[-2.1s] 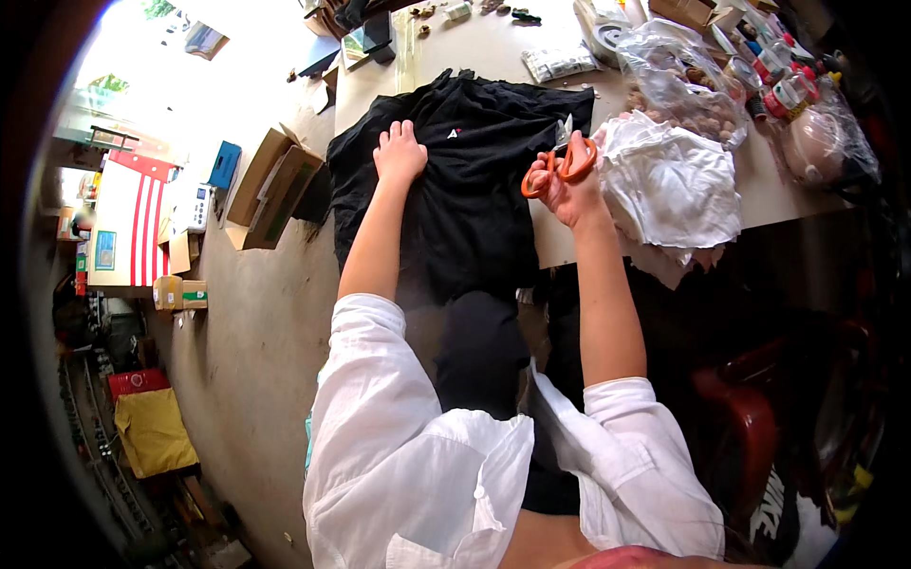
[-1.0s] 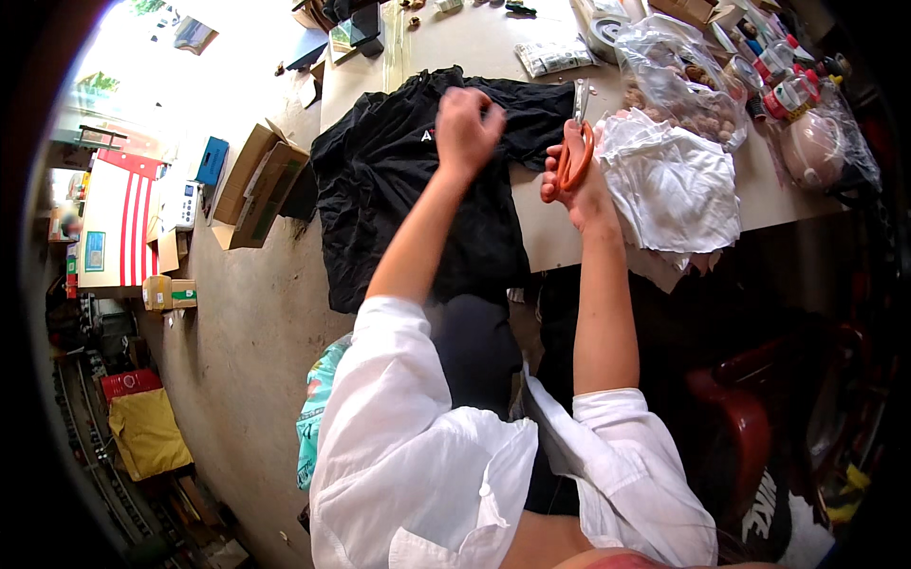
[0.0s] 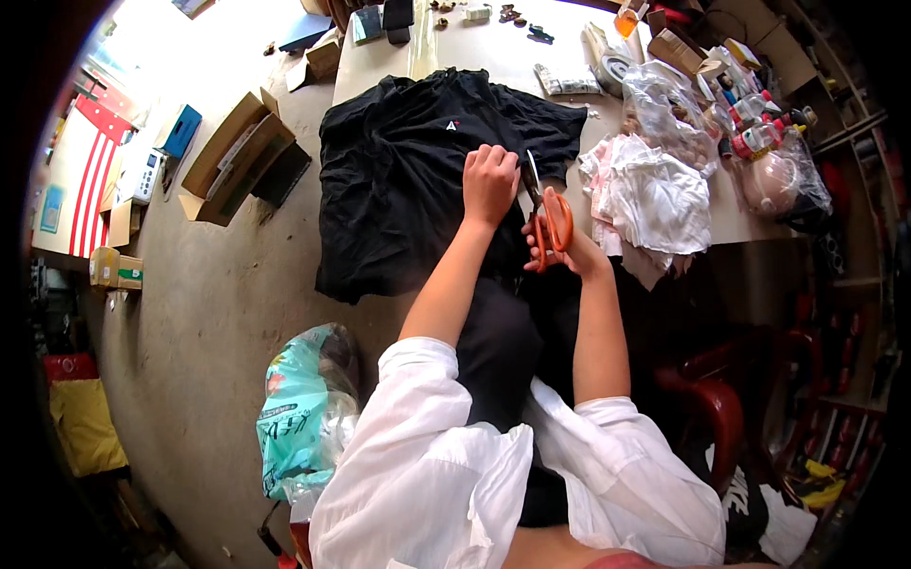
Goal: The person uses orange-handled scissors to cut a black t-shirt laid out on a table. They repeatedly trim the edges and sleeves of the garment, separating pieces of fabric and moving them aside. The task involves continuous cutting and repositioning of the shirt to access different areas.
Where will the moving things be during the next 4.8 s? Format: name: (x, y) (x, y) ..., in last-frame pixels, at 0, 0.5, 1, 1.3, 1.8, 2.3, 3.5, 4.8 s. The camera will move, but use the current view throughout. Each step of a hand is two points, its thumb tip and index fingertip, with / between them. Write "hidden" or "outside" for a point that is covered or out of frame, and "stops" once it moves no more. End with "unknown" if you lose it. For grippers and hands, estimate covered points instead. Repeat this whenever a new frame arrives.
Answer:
orange-handled scissors: (545, 211) (525, 187) (522, 187) (514, 186) (523, 186) (518, 194) (528, 188) (534, 210)
left hand: (517, 169)/(515, 162) (504, 164)/(505, 161) (528, 158)/(497, 152) (502, 152)/(495, 155) (506, 169)/(502, 170) (518, 155)/(490, 157) (495, 167)/(487, 164) (444, 157)/(448, 149)
right hand: (552, 192)/(529, 234) (523, 173)/(516, 206) (518, 171)/(512, 205) (507, 171)/(504, 206) (521, 165)/(511, 201) (510, 176)/(502, 207) (528, 169)/(512, 208) (530, 213)/(553, 233)

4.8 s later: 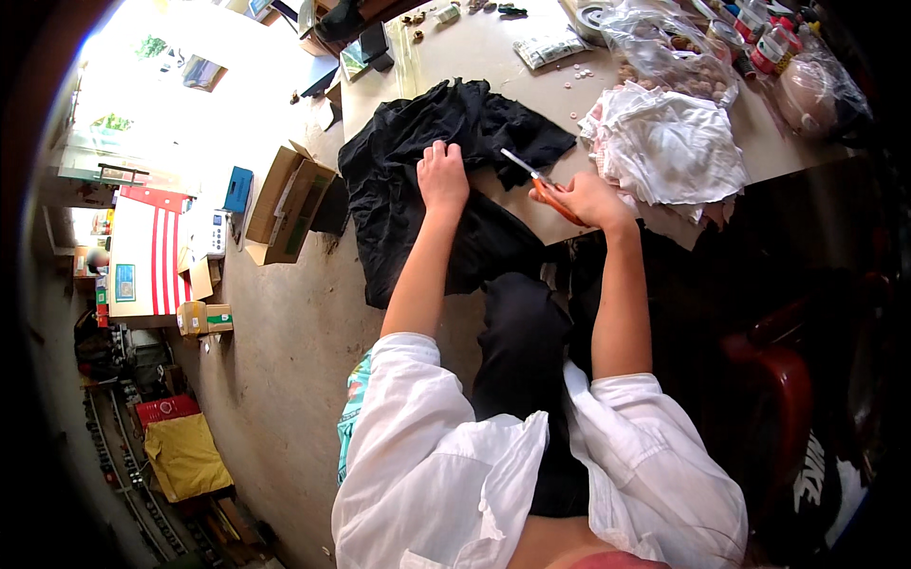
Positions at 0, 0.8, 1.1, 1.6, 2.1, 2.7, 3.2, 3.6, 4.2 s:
orange-handled scissors: (545, 189) (534, 207) (524, 207) (562, 199) (536, 223) (576, 216) (538, 188) (548, 215) (551, 216)
left hand: (454, 160)/(455, 152) (469, 146)/(458, 135) (465, 137)/(465, 127) (480, 153)/(481, 141) (491, 148)/(491, 137) (507, 155)/(502, 135) (511, 156)/(509, 146) (510, 158)/(508, 150) (501, 154)/(494, 147)
right hand: (539, 194)/(574, 207) (537, 187)/(523, 230) (535, 178)/(503, 225) (584, 164)/(543, 206) (544, 200)/(519, 233) (585, 196)/(557, 224) (530, 170)/(528, 206) (555, 194)/(538, 234) (563, 195)/(536, 234)

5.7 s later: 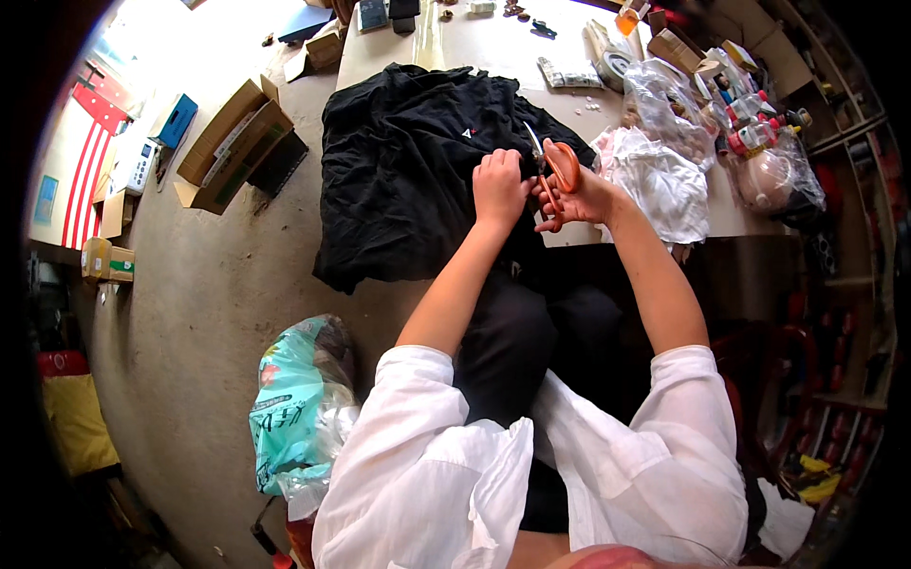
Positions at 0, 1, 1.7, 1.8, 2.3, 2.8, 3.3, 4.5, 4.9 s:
orange-handled scissors: (551, 171) (538, 188) (550, 183) (541, 191) (541, 194) (548, 188) (539, 187) (549, 177) (539, 178)
black t-shirt: (424, 171) (426, 173) (440, 173) (440, 174) (445, 172) stops
left hand: (531, 176)/(518, 163) (522, 168)/(515, 170) (524, 177)/(517, 176) (524, 177)/(516, 177) (522, 172)/(503, 145) (533, 169)/(530, 170) (515, 183)/(514, 179) (517, 173)/(519, 172) (506, 162)/(504, 154)
right hand: (548, 140)/(540, 189) (533, 170)/(527, 199) (562, 161)/(530, 198) (542, 163)/(526, 198) (542, 169)/(531, 201) (553, 158)/(533, 195) (540, 163)/(524, 197) (552, 153)/(529, 182) (545, 155)/(522, 176)

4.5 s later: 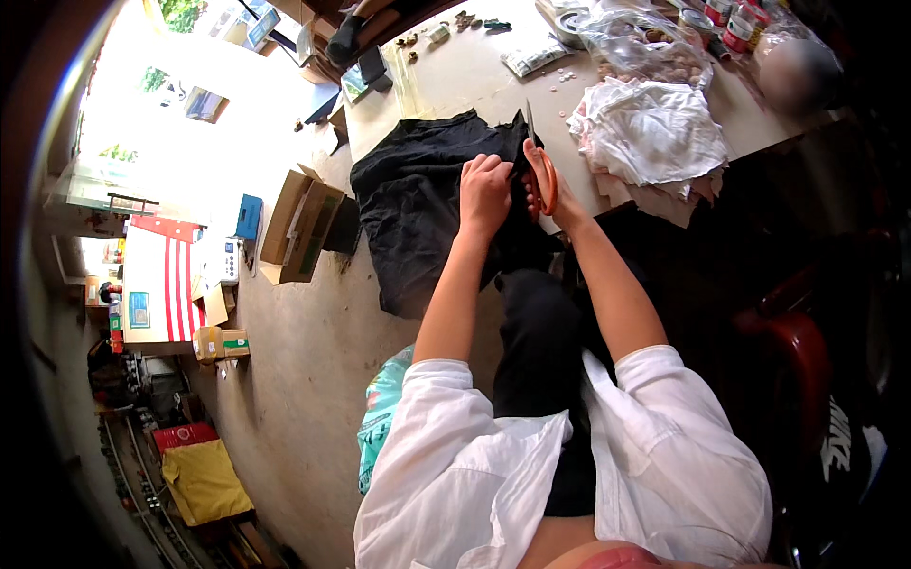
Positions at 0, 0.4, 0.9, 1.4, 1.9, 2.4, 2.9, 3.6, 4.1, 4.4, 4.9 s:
orange-handled scissors: (539, 165) (532, 170) (542, 164) (555, 157) (539, 165) (526, 167) (507, 171) (495, 173) (500, 170) (502, 172) (497, 184)
black sleeve piece: hidden hidden hidden (501, 159) (501, 159) (483, 150) (537, 50) (654, 124) (702, 88) (694, 108) (664, 126)
left hand: (509, 174)/(510, 172) (497, 168)/(494, 162) (503, 179)/(504, 170) (470, 183)/(451, 174) (484, 159)/(474, 129) (461, 123)/(459, 122) (505, 4)/(515, 7) (610, 114)/(611, 129) (694, 57)/(696, 58) (676, 90)/(670, 88) (627, 132)/(604, 125)
right hand: (528, 143)/(527, 177) (524, 148)/(520, 173) (540, 134)/(525, 167) (559, 125)/(546, 161) (511, 169)/(520, 186) (505, 174)/(528, 178) (497, 177)/(512, 184) (493, 183)/(506, 188) (501, 181)/(513, 183) (502, 181)/(517, 182) (502, 195)/(514, 188)

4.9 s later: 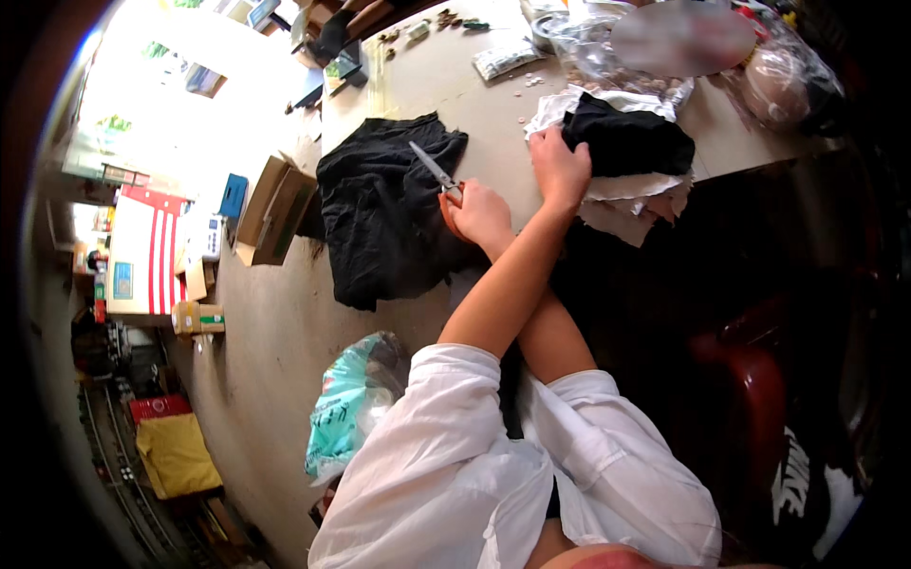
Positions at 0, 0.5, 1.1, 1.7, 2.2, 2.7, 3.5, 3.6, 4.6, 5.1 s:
orange-handled scissors: (447, 191) (463, 186) (475, 174) (505, 144) (486, 145) (458, 171) (447, 187) (447, 188) (459, 182) (496, 177)
black t-shirt: (394, 211) (394, 211) (392, 205) (433, 191) (423, 189) (418, 200) (452, 193) (452, 191) (425, 179) (421, 184)
left hand: (584, 144)/(561, 136) (628, 177)/(627, 153) (475, 190)/(453, 171) (520, 108)/(522, 103) (432, 187)/(417, 158) (375, 283)/(361, 277) (374, 130)/(363, 124) (366, 123)/(363, 124) (371, 294)/(351, 291) (392, 288)/(390, 288)
right hand: (450, 202)/(465, 195) (457, 198)/(481, 194) (457, 172)/(472, 184) (488, 140)/(502, 147) (464, 136)/(479, 145) (444, 182)/(467, 182) (448, 197)/(462, 187) (447, 198)/(460, 189) (462, 196)/(472, 180) (498, 188)/(508, 173)

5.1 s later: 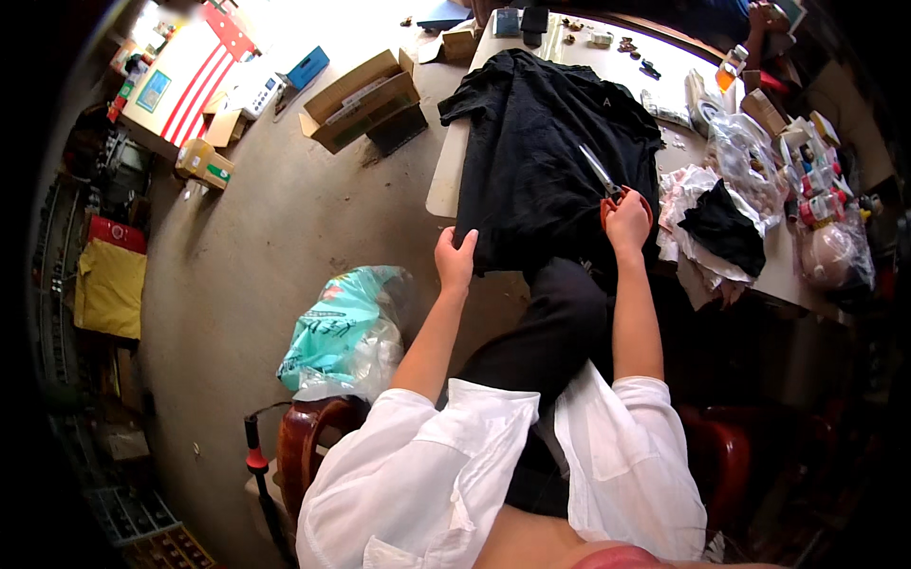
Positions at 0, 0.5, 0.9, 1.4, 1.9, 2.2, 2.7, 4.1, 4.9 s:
orange-handled scissors: (613, 193) (641, 197) (510, 155) (499, 186) (617, 204) (593, 198) (547, 195) (530, 181) (535, 173)
black t-shirt: (552, 159) (560, 159) (564, 157) (559, 158) (577, 166) stops
left hand: (474, 232)/(467, 232) (473, 209)/(470, 204) (441, 136)/(437, 144) (419, 89)/(417, 91) (583, 182)/(584, 157) (538, 173)/(535, 158) (533, 164)/(532, 151) (530, 157)/(529, 151) (538, 157)/(530, 159)
right hand: (610, 203)/(624, 197) (624, 197)/(644, 204) (490, 145)/(495, 164) (479, 178)/(486, 198) (624, 183)/(605, 198) (611, 179)/(581, 189) (546, 171)/(530, 202) (525, 164)/(517, 201) (528, 156)/(518, 200)

